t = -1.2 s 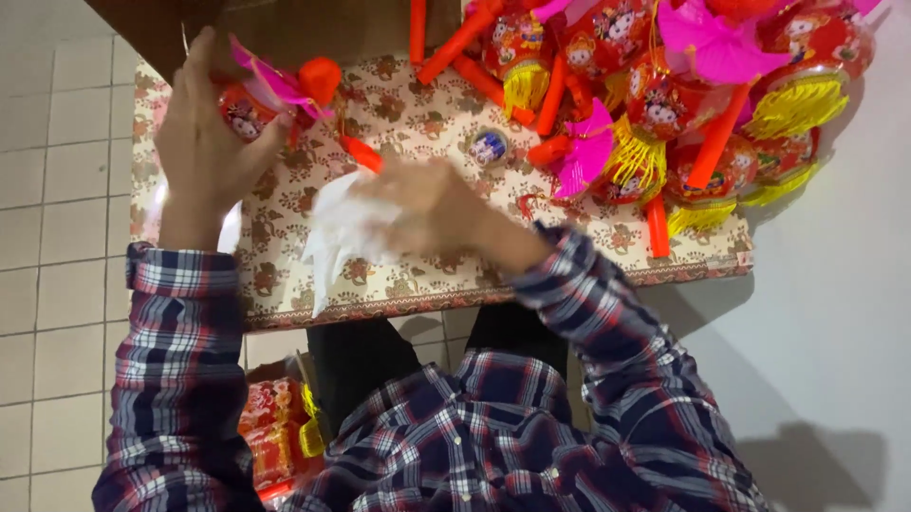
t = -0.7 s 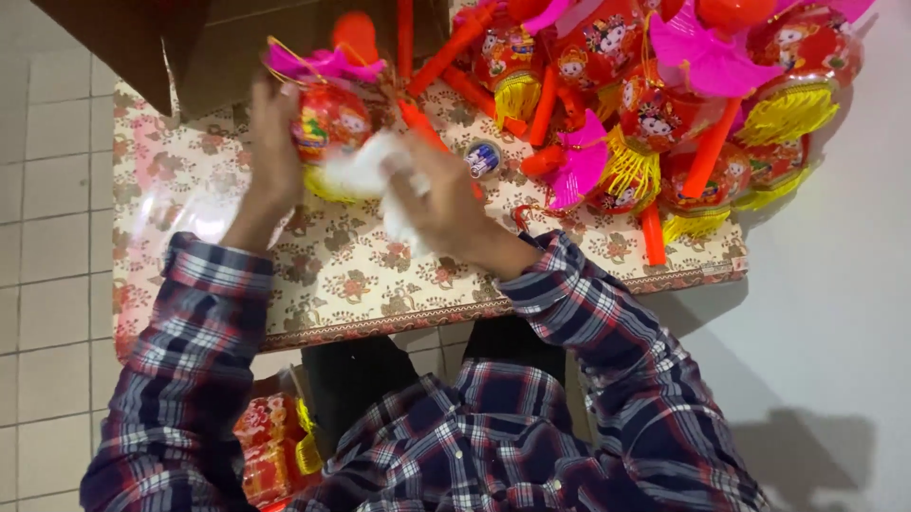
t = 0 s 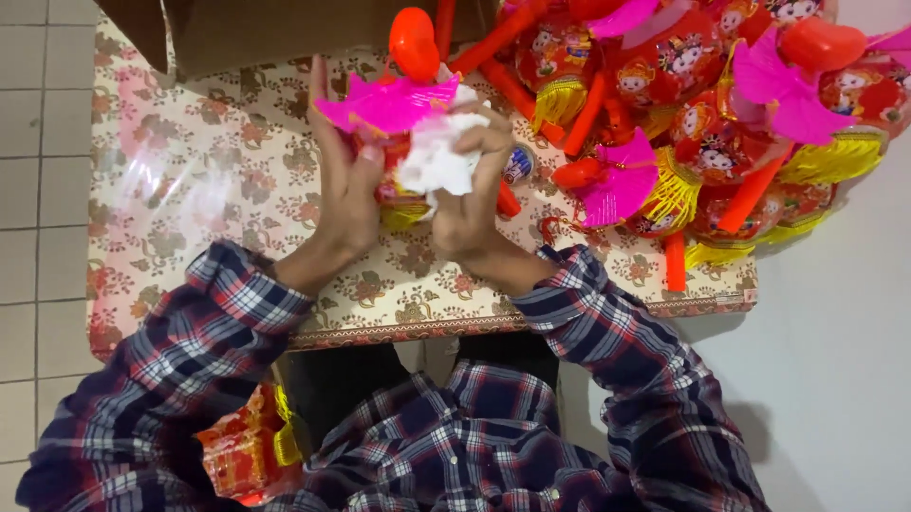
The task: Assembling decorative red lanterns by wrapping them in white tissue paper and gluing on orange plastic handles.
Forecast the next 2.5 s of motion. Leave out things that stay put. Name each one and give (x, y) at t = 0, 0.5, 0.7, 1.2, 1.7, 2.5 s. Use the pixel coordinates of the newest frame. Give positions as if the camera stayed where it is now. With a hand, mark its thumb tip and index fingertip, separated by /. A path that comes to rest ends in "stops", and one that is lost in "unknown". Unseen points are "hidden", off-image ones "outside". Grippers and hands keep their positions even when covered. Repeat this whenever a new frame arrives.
red lantern with pink top and yellow tassel: (394, 149) (401, 147) (370, 140) (414, 131) (372, 147) (385, 174)
white tissue: (443, 152) (451, 147) (432, 165) (479, 149) (482, 175) (445, 165)
left hand: (377, 141)/(314, 64) (373, 136)/(300, 60) (329, 117)/(292, 54) (383, 140)/(399, 104) (308, 115)/(352, 124) (344, 162)/(363, 177)
right hand: (439, 165)/(458, 142) (451, 147)/(453, 118) (440, 168)/(441, 135) (479, 147)/(487, 125) (486, 169)/(501, 137) (437, 160)/(438, 118)

